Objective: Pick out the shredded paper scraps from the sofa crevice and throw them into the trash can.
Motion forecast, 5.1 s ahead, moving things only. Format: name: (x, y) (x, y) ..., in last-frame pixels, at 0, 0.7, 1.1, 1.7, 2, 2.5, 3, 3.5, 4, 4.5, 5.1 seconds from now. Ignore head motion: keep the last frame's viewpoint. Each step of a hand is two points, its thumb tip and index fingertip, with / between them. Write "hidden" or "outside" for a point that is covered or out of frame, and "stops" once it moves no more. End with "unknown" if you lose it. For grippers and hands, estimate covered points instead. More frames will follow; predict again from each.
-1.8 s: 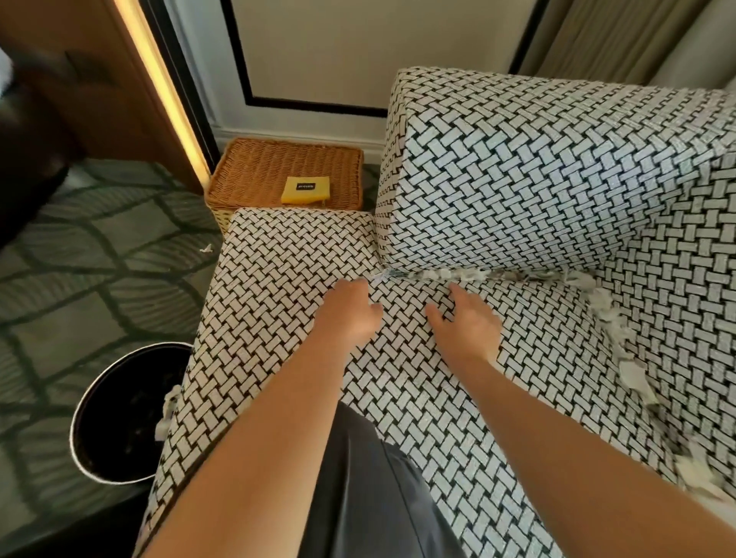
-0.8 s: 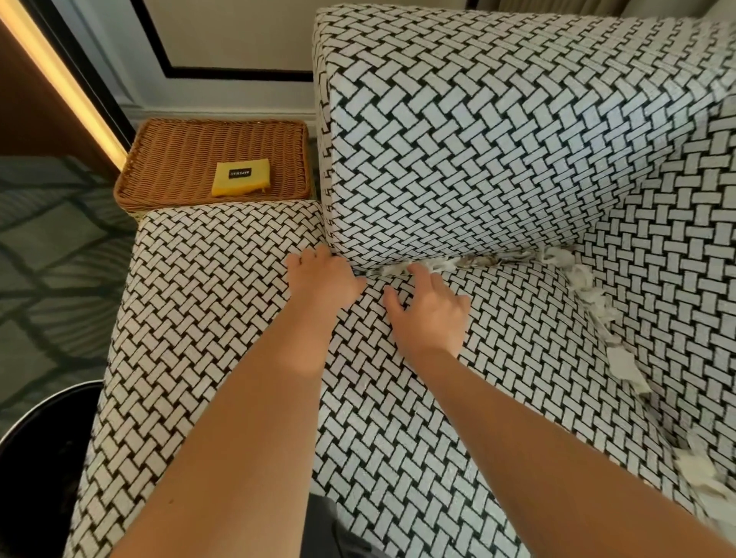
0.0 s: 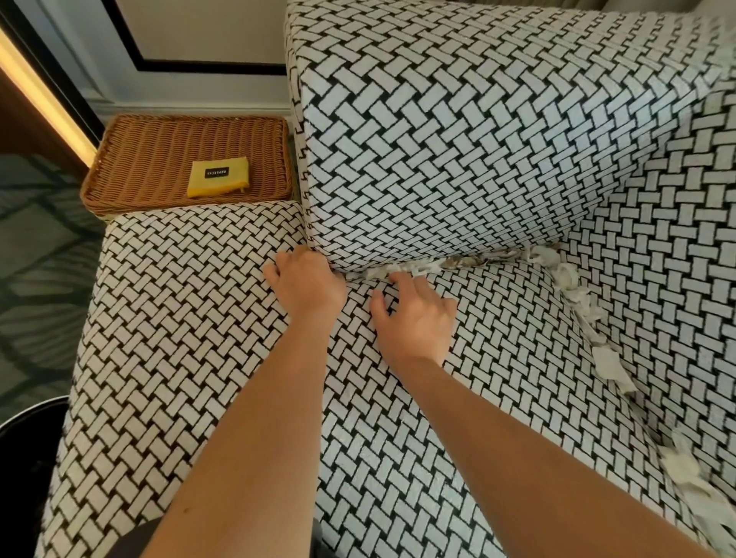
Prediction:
colorful printed paper strip: (354, 276) (330, 278) (334, 279) (330, 274) (335, 304) (349, 309) (357, 285) (369, 277) (363, 272) (313, 288) (349, 299)
crumpled white paper scrap: (397, 269) (382, 271) (373, 270) (376, 280) (394, 285) (344, 342) (355, 312) (355, 312) (358, 312) (352, 315) (368, 306)
left hand: (333, 267)/(323, 271) (315, 269)/(313, 284) (316, 267)/(316, 283) (310, 262)/(321, 269) (309, 290)/(320, 294) (237, 312)/(250, 328) (275, 316)/(274, 328) (334, 314)/(320, 271) (296, 281)/(307, 280) (252, 271)/(256, 303) (346, 295)/(348, 293)
right hand: (378, 289)/(393, 282) (366, 268)/(398, 267) (364, 267)/(390, 271) (376, 277)/(370, 277) (382, 313)/(375, 308) (359, 356)/(343, 370) (378, 320)/(384, 317) (371, 304)/(392, 270) (378, 299)/(393, 297) (343, 324)/(350, 301) (380, 314)/(364, 277)

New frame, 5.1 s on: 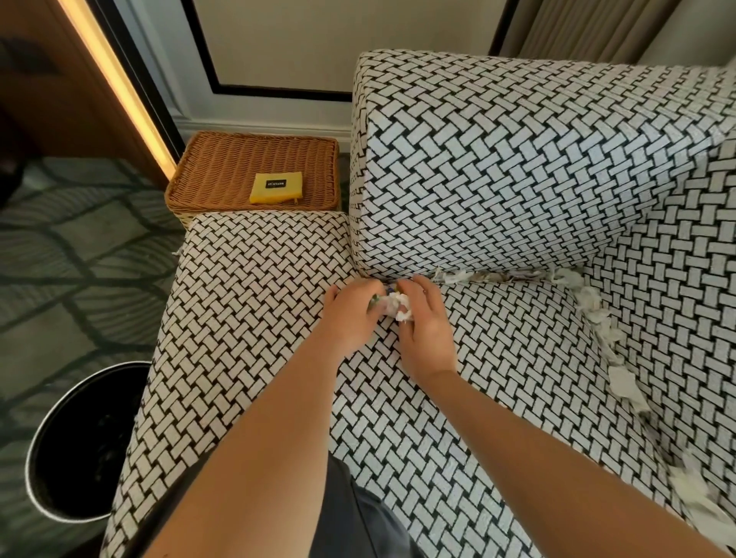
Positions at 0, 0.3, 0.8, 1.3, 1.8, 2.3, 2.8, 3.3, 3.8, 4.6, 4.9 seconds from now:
colorful printed paper strip: (382, 301) (341, 264) (241, 319) (58, 391) (61, 394) (63, 397) (141, 422) (141, 422) (141, 422) hidden hidden
crumpled white paper scrap: (400, 307) (393, 298) (382, 323) (166, 325) (34, 381) (91, 407) hidden hidden hidden hidden hidden
left hand: (382, 295)/(384, 294) (337, 258)/(334, 278) (241, 317)/(239, 349) (12, 407)/outside outside (1, 400)/(13, 402) (5, 399)/(28, 398) outside/(33, 427) (257, 358)/(267, 376) (438, 324)/(425, 294) (446, 293)/(424, 271)
right hand: (410, 316)/(399, 282) (401, 310)/(395, 304) (388, 317)/(383, 324) (156, 330)/(160, 352) (19, 382)/(34, 395) (78, 376)/(93, 379) (92, 370)/(96, 381) (103, 372)/(108, 378) (375, 341)/(378, 324) (475, 322)/(492, 307) (470, 303)/(492, 289)

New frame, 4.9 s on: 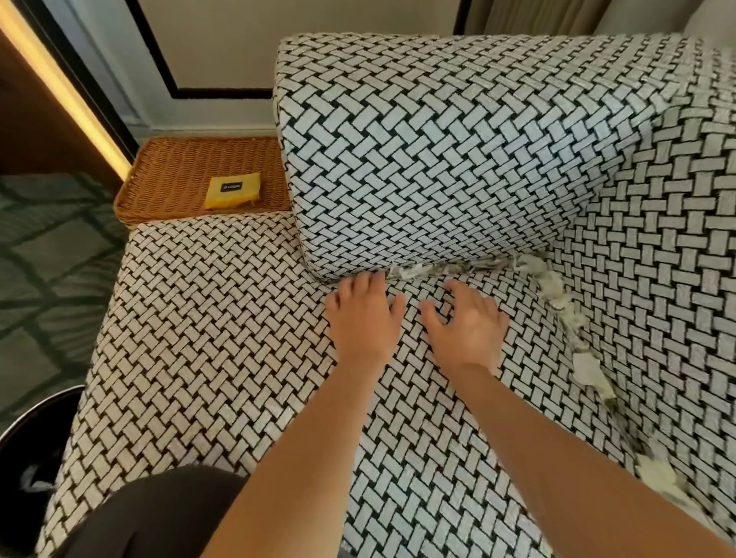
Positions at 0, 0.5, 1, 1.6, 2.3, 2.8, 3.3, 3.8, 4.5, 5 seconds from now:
yellow-green printed paper strip: (408, 272) (412, 271) (383, 277) (382, 279) (406, 276) (401, 280) (416, 275) (384, 273) (387, 291) (295, 300)
flat white paper scrap: (446, 269) (446, 269) (424, 279) (422, 278) (444, 274) (443, 273) (445, 272) (446, 272) (436, 279) (434, 275)
left hand: (400, 289)/(378, 267) (408, 272)/(389, 272) (369, 279)/(373, 288) (366, 291)/(365, 285) (394, 272)/(389, 277) (403, 278)/(387, 269) (413, 271)/(409, 269) (350, 275)/(357, 265) (368, 298)/(361, 297) (284, 286)/(287, 289)
right hand: (427, 298)/(451, 281) (449, 299)/(452, 282) (435, 293)/(452, 272) (429, 293)/(443, 281) (450, 292)/(447, 308) (451, 292)/(448, 303) (454, 291)/(447, 305) (455, 291)/(451, 305) (453, 292)/(451, 301) (444, 296)/(445, 299)

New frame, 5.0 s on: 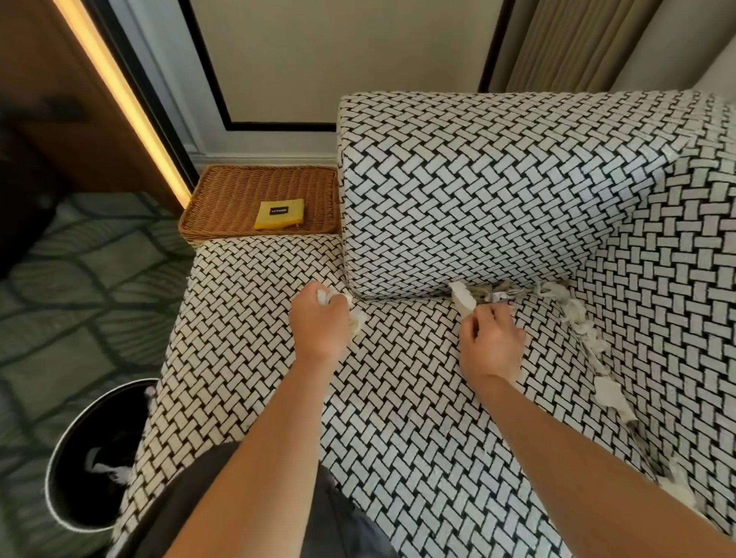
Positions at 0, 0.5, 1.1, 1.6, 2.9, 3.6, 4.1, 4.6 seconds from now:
yellow-green printed paper strip: (345, 311) (299, 368) (68, 426) (84, 478) (125, 481) stops
flat white paper scrap: (462, 297) (317, 360) (56, 431) (99, 436) hidden hidden hidden hidden
left hand: (333, 299)/(336, 301) (270, 313)/(281, 343) (24, 429)/(44, 441) (60, 432)/(54, 441) (333, 385)/(327, 399) (447, 356)/(435, 317) (473, 315)/(470, 281) (468, 294)/(461, 290)
right hand: (472, 316)/(472, 319) (325, 373)/(329, 386) (78, 431)/(95, 443) (98, 425)/(113, 431) (420, 400)/(407, 368) (497, 344)/(518, 327) (489, 310)/(526, 290) (500, 301)/(511, 300)

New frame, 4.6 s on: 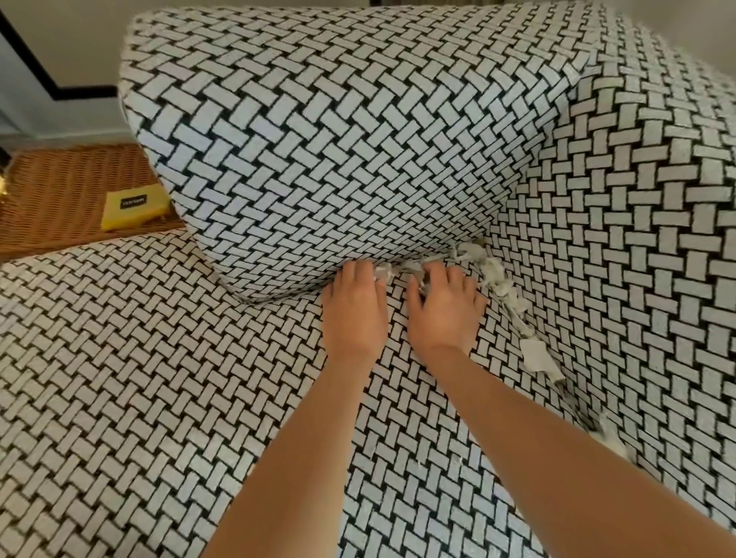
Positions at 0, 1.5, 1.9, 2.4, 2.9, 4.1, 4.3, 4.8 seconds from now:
small crumpled paper scrap: (383, 272) outside outside hidden hidden hidden hidden hidden
white and green paper scrap: (414, 274) outside outside outside stops
left hand: (377, 274)/(371, 270) outside outside outside outside (387, 338)/(362, 310) (384, 335)/(367, 314) (380, 332)/(370, 330)
right hand: (415, 275)/(428, 270) outside outside outside outside (432, 288)/(447, 271) (423, 268)/(440, 252) (411, 256)/(438, 262)

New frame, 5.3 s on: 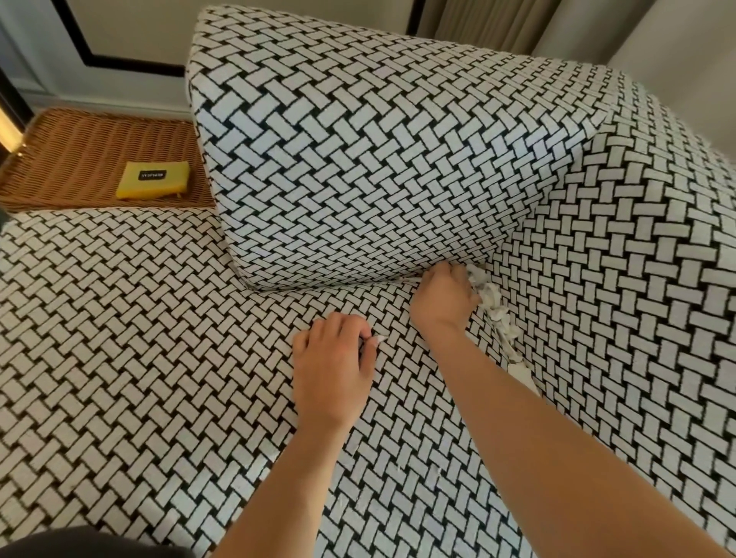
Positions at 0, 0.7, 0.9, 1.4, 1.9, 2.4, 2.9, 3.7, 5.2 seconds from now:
tiny white paper bit: (376, 338) (374, 338) (375, 337) (329, 356) (261, 385) outside hidden hidden hidden
thin white paper shred: (414, 278) (407, 282) (402, 289) (426, 330) (279, 388) hidden hidden hidden hidden
left hand: (373, 336)/(364, 337) (372, 336)/(364, 339) (374, 336)/(365, 336) (357, 340)/(352, 344) (260, 386)/(269, 391) outside outside outside (387, 416)/(375, 424)
right hand: (433, 275)/(436, 272) (413, 268)/(426, 264) (393, 281)/(405, 279) (409, 316)/(399, 310) (292, 371)/(292, 414) outside outside outside (512, 379)/(512, 391)

